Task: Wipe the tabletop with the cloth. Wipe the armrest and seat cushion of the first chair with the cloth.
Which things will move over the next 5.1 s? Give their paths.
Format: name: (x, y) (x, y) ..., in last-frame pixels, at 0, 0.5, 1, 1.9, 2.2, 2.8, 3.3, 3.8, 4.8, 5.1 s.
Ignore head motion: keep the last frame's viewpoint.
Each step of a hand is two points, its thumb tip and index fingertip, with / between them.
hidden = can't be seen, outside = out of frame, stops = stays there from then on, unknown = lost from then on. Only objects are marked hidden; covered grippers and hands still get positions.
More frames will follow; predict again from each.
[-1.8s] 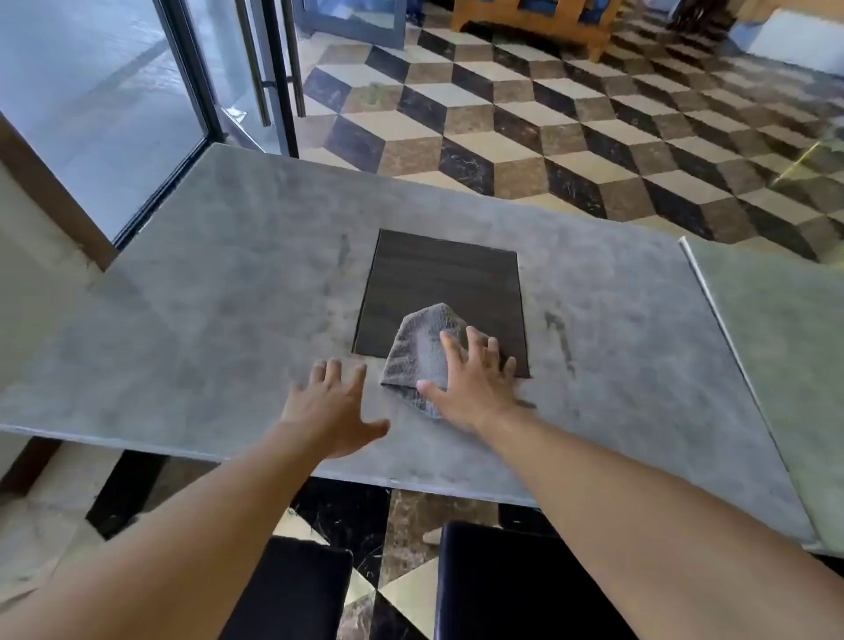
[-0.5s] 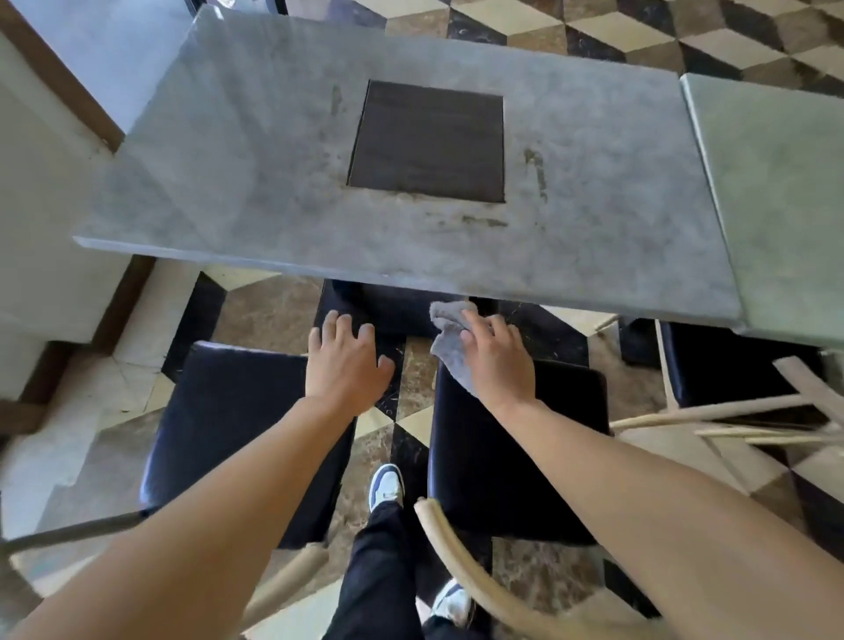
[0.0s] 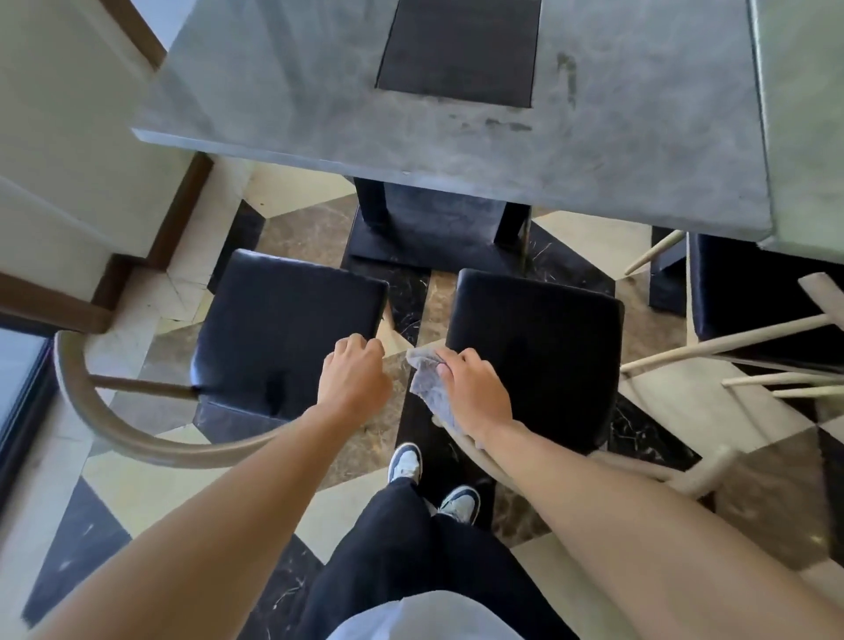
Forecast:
grey cleaning cloth: (431, 383) (413, 366) (425, 356) (515, 472) (601, 505) (696, 457) (702, 445) (709, 471) (500, 463) (441, 404)
left hand: (371, 370)/(376, 356) (362, 371)/(370, 367) (363, 372)/(374, 378) (476, 470)/(481, 455) (536, 488)/(541, 469) (596, 440)/(599, 433) (596, 465)/(592, 451) (568, 532)/(557, 506) (419, 463)/(420, 456) (391, 432)/(392, 428)
right hand: (444, 365)/(437, 351) (417, 382)/(420, 356) (421, 357)/(438, 356) (515, 501)/(528, 466) (602, 510)/(608, 496) (691, 459)/(697, 449) (707, 444)/(714, 430) (702, 502)/(697, 478) (495, 485)/(506, 437) (431, 415)/(458, 383)

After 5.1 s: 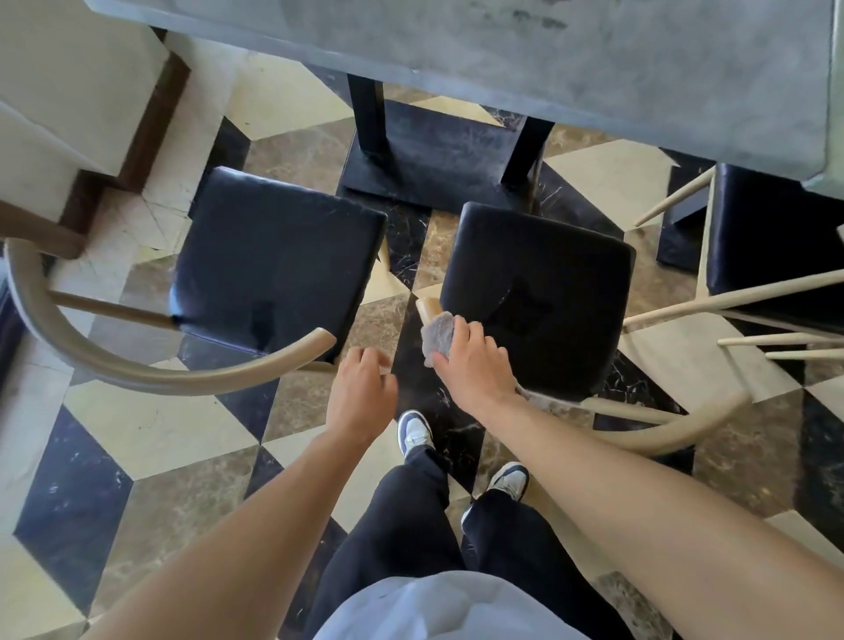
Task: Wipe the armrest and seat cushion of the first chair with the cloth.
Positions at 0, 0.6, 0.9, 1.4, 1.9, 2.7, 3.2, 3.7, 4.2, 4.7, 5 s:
grey cleaning cloth: (442, 339) (424, 317) (471, 370) (672, 440) (706, 384) (671, 255) (624, 252) (609, 251) (557, 231) (489, 217) (474, 217)
left hand: (387, 366)/(387, 362) (393, 358)/(392, 352) (453, 369)/(449, 360) (619, 421)/(616, 410) (614, 375)/(610, 370) (624, 273)/(616, 267) (603, 257)/(598, 250) (545, 256)/(541, 240) (487, 256)/(477, 239) (462, 259)/(453, 243) (451, 264)/(441, 250)
right hand: (431, 350)/(461, 318) (428, 349)/(431, 310) (473, 408)/(476, 362) (673, 444)/(657, 426) (718, 362)/(704, 355) (678, 252)/(677, 246) (618, 253)/(629, 239) (606, 234)/(612, 232) (543, 213)/(550, 217) (470, 205)/(479, 197) (449, 219)/(451, 208)

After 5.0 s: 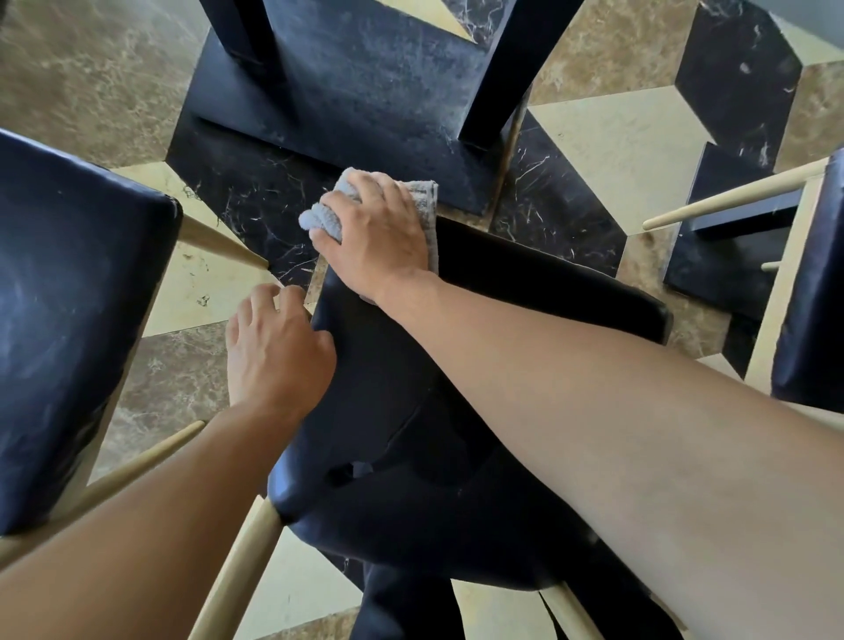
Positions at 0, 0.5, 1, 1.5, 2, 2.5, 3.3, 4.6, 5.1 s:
grey cleaning cloth: (376, 224) (381, 233) (422, 254) (532, 288) (638, 320) (659, 350) (597, 356) (340, 301) (341, 360)
left hand: (309, 335)/(293, 297) (345, 352)/(333, 312) (383, 368)/(372, 317) (458, 380)/(446, 329) (572, 379)/(560, 327) (553, 407)/(541, 360) (448, 405)/(434, 354) (241, 346)/(237, 292) (254, 378)/(246, 322)
right hand: (315, 227)/(328, 199) (339, 256)/(331, 216) (402, 278)/(398, 224) (512, 307)/(518, 256) (608, 332)/(629, 289) (649, 356)/(675, 322) (551, 357)/(576, 324) (281, 315)/(303, 285) (302, 394)/(293, 359)

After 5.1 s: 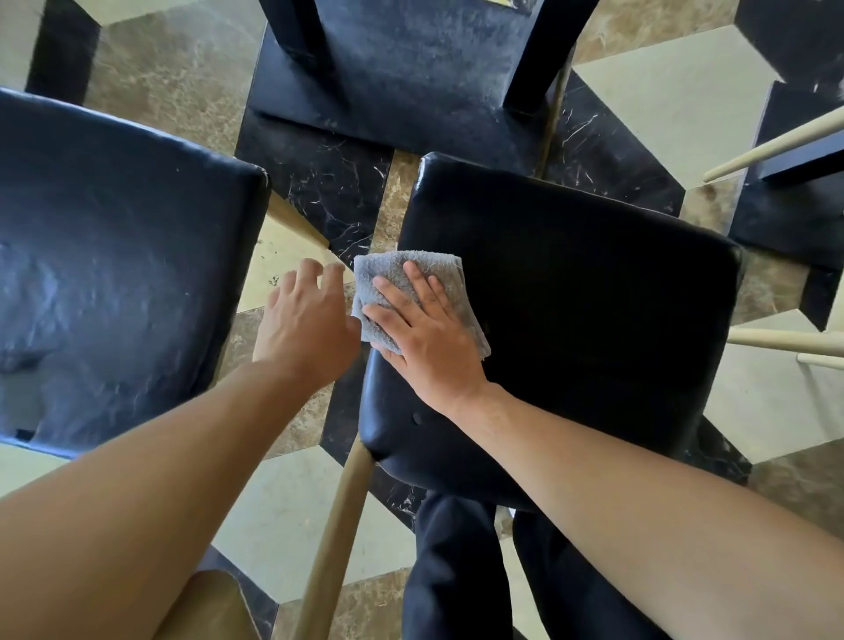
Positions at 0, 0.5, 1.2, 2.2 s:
grey cleaning cloth: (417, 303) (470, 317) (613, 354) (686, 395)
left hand: (346, 316)/(336, 269) (406, 318)/(394, 279) (529, 387)/(515, 340) (569, 420)/(553, 373)
right hand: (385, 334)/(375, 304) (447, 349)/(439, 304) (592, 387)/(605, 335) (657, 419)/(695, 386)

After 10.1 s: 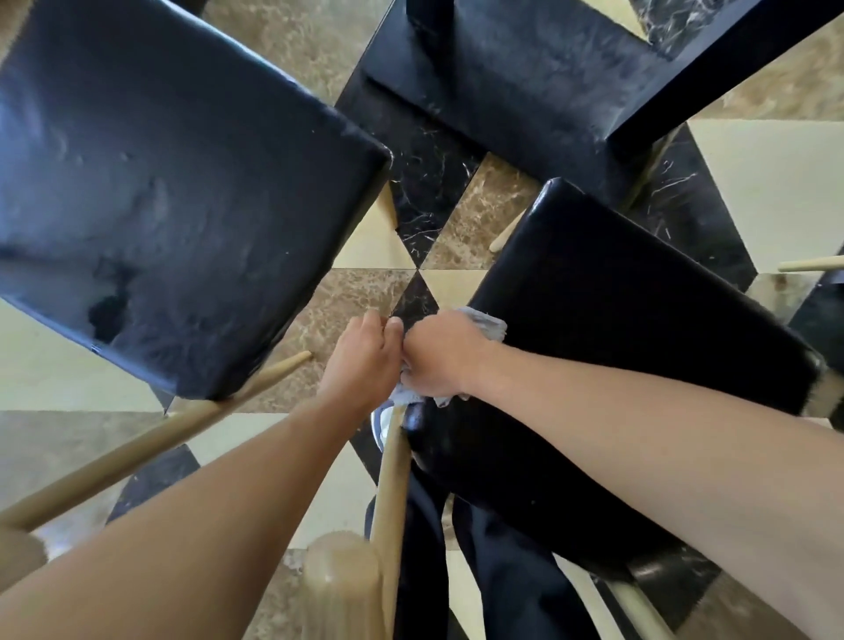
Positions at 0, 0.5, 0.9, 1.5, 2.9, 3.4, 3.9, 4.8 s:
grey cleaning cloth: (448, 354) (515, 241) (561, 196) (678, 236) (722, 506) (657, 586) (754, 564) outside
left hand: (393, 317)/(390, 343) (443, 212)/(430, 237) (523, 187)/(506, 218) (575, 202)/(549, 208) (709, 426)/(685, 395) (681, 446)/(658, 414) (689, 430)/(661, 391) (514, 484)/(530, 445)
right hand: (403, 358)/(418, 365) (490, 220)/(508, 234) (541, 168)/(553, 180) (696, 210)/(687, 223) (736, 487)/(734, 498) (664, 558)/(660, 584) (761, 531)/(770, 552) outside/(755, 623)

